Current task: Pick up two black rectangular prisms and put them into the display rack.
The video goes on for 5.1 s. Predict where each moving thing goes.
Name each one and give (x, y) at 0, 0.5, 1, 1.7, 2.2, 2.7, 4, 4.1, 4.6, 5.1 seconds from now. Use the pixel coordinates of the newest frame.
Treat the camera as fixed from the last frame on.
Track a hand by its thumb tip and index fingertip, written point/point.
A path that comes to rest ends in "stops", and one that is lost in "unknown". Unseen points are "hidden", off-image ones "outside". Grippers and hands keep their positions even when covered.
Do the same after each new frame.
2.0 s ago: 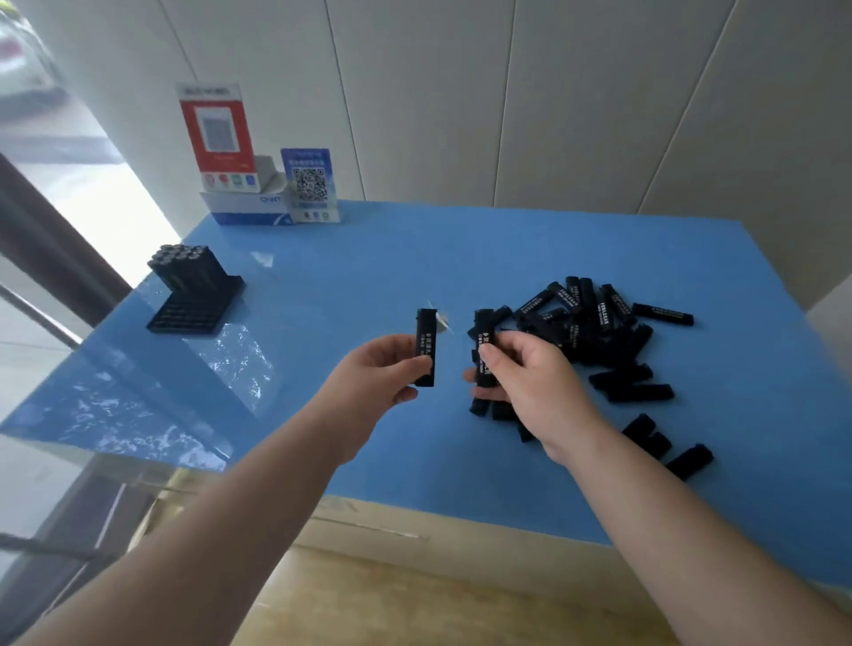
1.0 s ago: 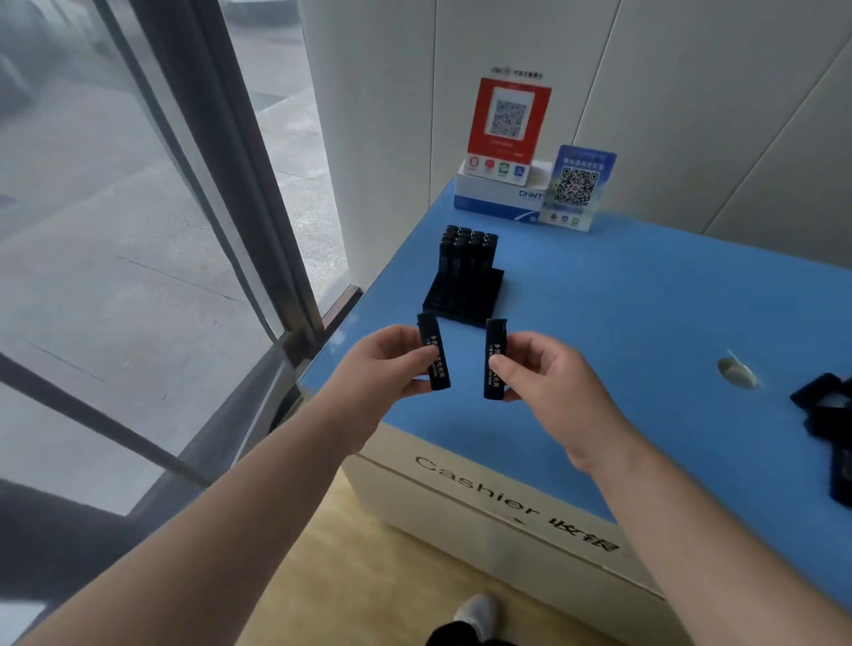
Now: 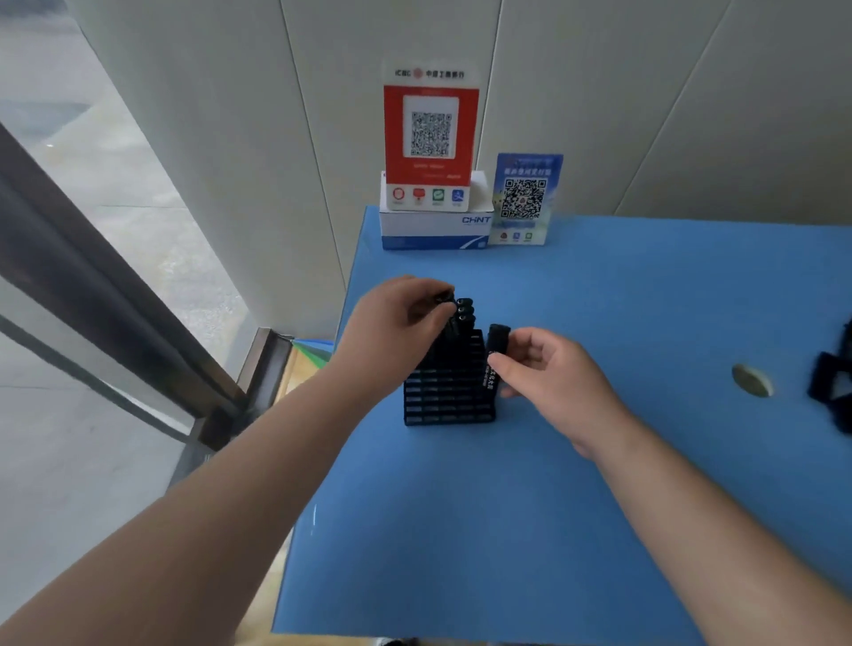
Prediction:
black rectangular lighter: (443, 314) (444, 334) (447, 336) hidden hidden hidden hidden hidden hidden hidden
black rectangular lighter: (494, 357) (500, 353) (473, 337) (472, 343) hidden hidden hidden hidden hidden hidden
left hand: (446, 304)/(451, 288) (450, 334)/(450, 324) (443, 341)/(447, 335) (436, 340)/(444, 303) (519, 395)/(531, 341) (788, 581)/(791, 485) outside outside outside outside
right hand: (493, 358)/(493, 355) (498, 354)/(498, 347) (473, 343)/(474, 334) (488, 358)/(494, 345) (638, 413)/(653, 388) outside outside outside outside outside

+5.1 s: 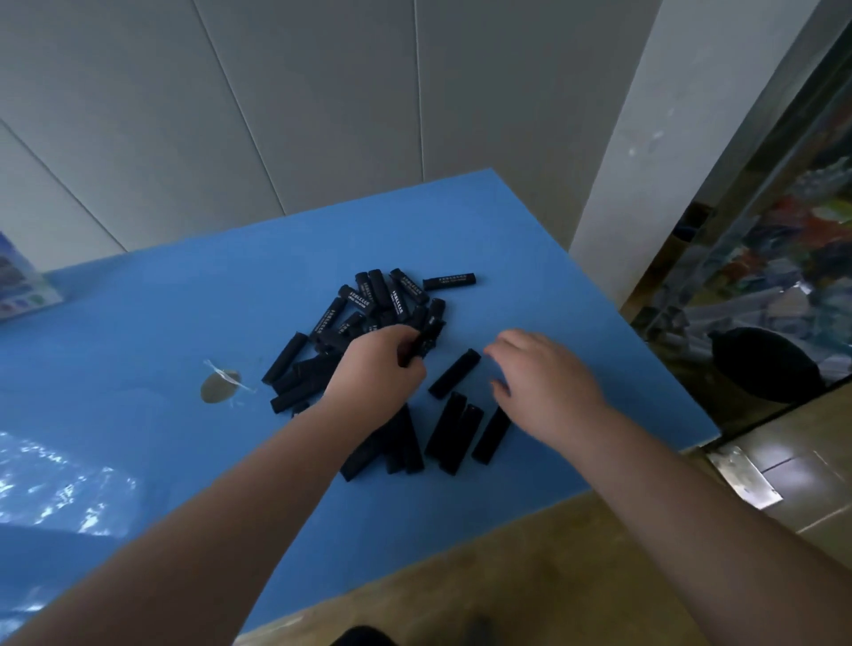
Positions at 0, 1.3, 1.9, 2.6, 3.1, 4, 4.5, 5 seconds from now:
black rectangular lighter: (423, 341) (307, 374) (16, 514) outside outside outside outside outside
black rectangular lighter: (454, 373) (363, 369) (67, 510) outside outside outside outside outside
left hand: (415, 358)/(425, 343) (307, 390)/(317, 378) (13, 540)/(18, 528) outside outside outside outside outside
right hand: (495, 378)/(491, 359) (359, 361)/(352, 358) (64, 509)/(46, 496) outside outside outside outside outside

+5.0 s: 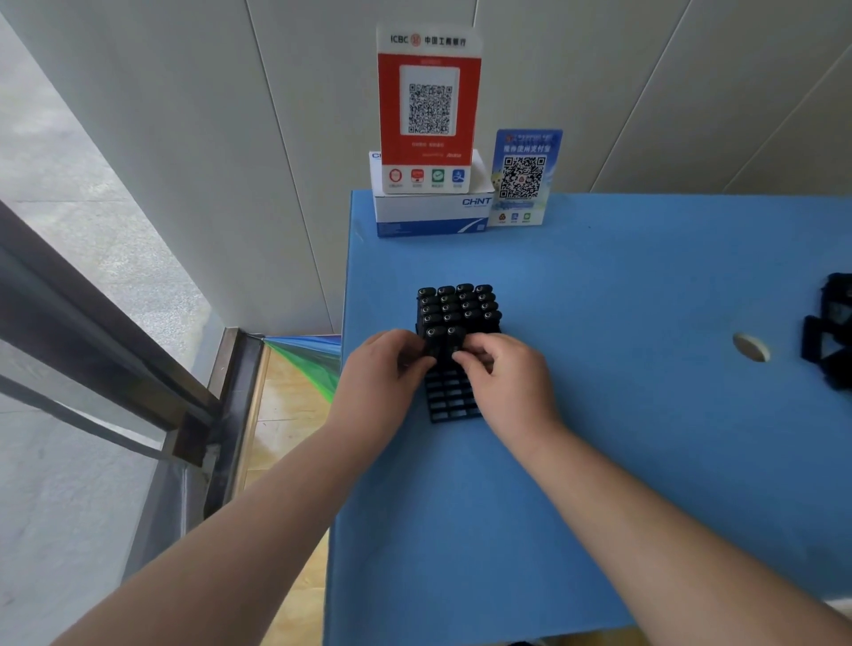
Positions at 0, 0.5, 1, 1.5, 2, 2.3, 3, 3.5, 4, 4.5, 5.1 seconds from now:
left hand: (427, 359)/(421, 355) (492, 396)/(488, 400) (827, 525)/(798, 455) outside outside outside outside outside outside outside outside
right hand: (461, 354)/(454, 349) (559, 387)/(562, 372) outside outside outside outside outside outside outside outside outside

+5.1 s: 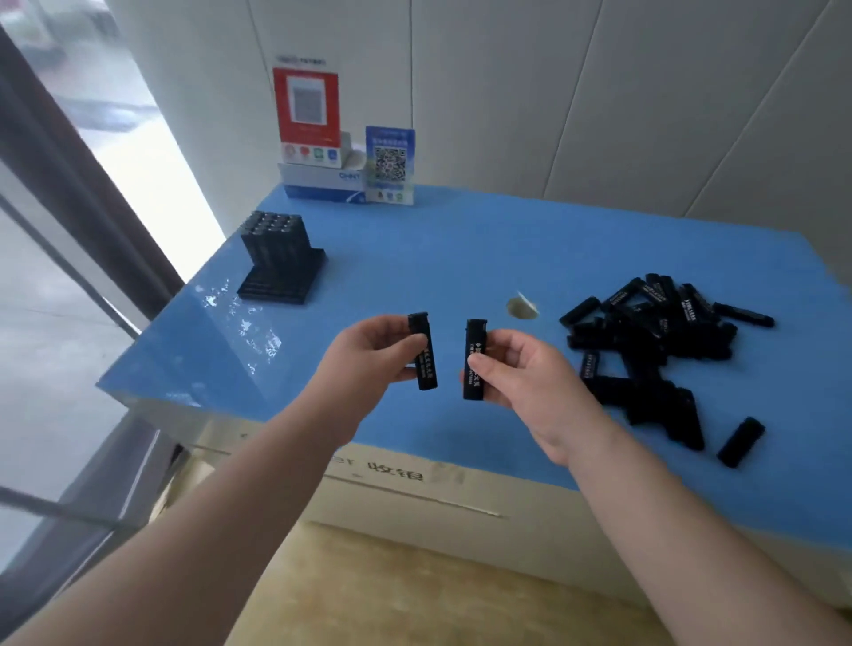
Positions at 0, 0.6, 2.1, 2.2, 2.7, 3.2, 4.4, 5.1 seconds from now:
black rectangular lighter: (422, 352) (200, 325) (281, 242) (281, 243) (274, 244) (274, 246) hidden hidden
black rectangular lighter: (474, 360) (252, 329) (301, 244) (299, 242) (297, 249) (304, 256) hidden hidden
left hand: (418, 343)/(426, 334) (188, 307)/(203, 307) (276, 244)/(275, 238) (275, 245)/(274, 238) (267, 244)/(273, 237) (267, 247)/(273, 235) (480, 447)/(506, 395) (670, 414)/(687, 382)
right hand: (474, 358)/(467, 348) (244, 317)/(238, 317) (299, 245)/(293, 234) (298, 244)/(289, 232) (294, 249)/(289, 238) (298, 255)/(296, 245) (586, 541)/(641, 520) (760, 486)/(790, 473)

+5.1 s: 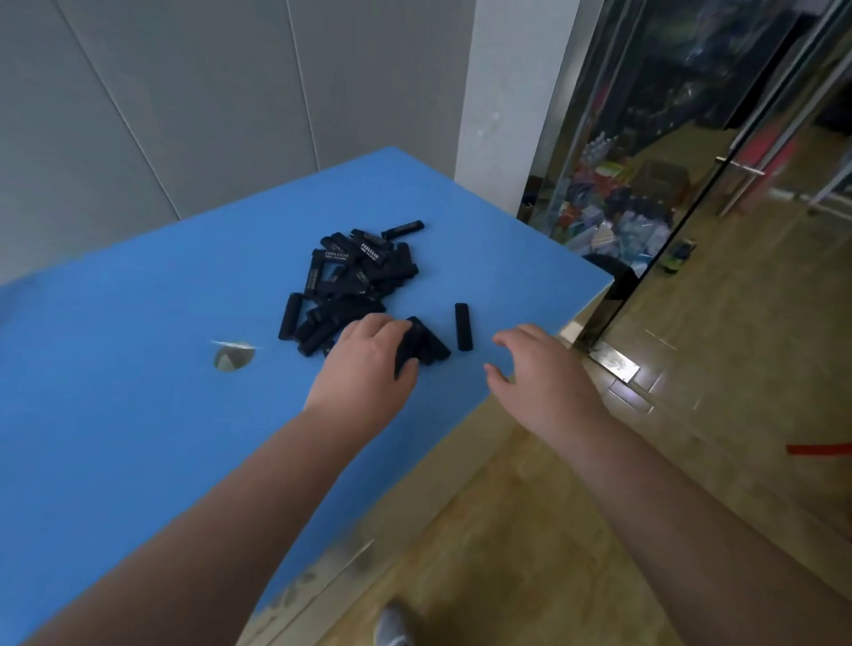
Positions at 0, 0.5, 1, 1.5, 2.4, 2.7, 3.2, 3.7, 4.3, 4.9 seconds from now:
black rectangular lighter: hidden hidden hidden (419, 297) (337, 351) (234, 456) outside outside outside outside
black rectangular lighter: (463, 326) (459, 313) (459, 297) (484, 282) (398, 306) (312, 390) outside outside outside outside
left hand: (410, 358)/(402, 322) (407, 311)/(399, 287) (427, 330)/(414, 315) (421, 294)/(418, 287) (329, 351)/(312, 343) (224, 449)/(211, 432) outside outside outside outside
right hand: (489, 359)/(495, 333) (447, 324)/(458, 312) (466, 307)/(455, 301) (484, 290)/(474, 290) (387, 305)/(379, 302) (301, 386)/(292, 382) outside outside outside outside

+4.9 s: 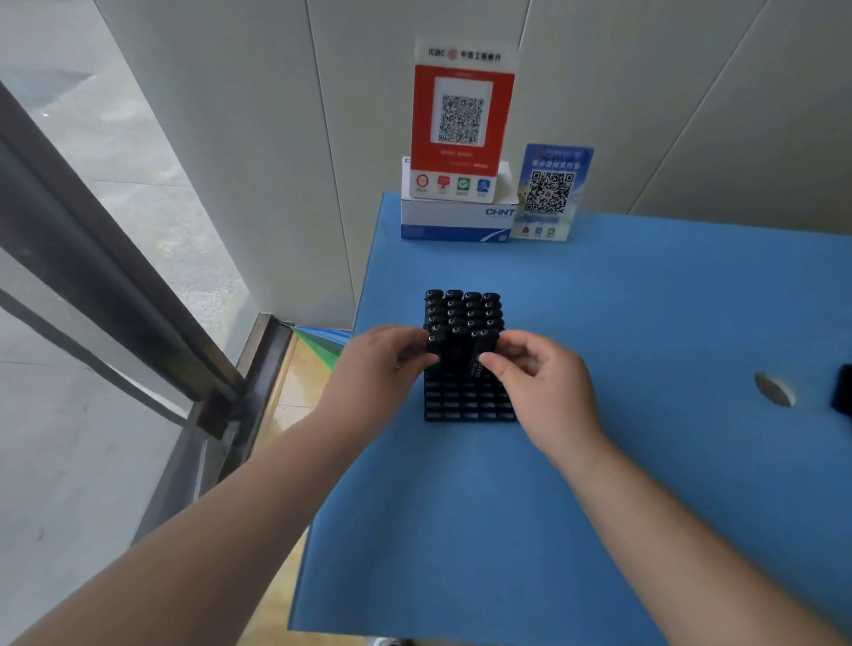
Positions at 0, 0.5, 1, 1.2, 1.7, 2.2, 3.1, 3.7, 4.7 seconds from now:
black rectangular lighter: (437, 349) (439, 354) (440, 356) (455, 365) (455, 365) hidden hidden hidden hidden
black rectangular lighter: (482, 352) (465, 351) (460, 355) (477, 365) (477, 365) hidden hidden hidden hidden
left hand: (430, 355)/(431, 350) (434, 362)/(427, 354) (436, 365)/(425, 350) (447, 352)/(433, 330) (663, 488)/(666, 421) outside outside outside outside
right hand: (484, 356)/(485, 345) (466, 360)/(468, 343) (465, 361)/(465, 353) (491, 367)/(497, 354) (851, 535)/outside outside outside outside outside

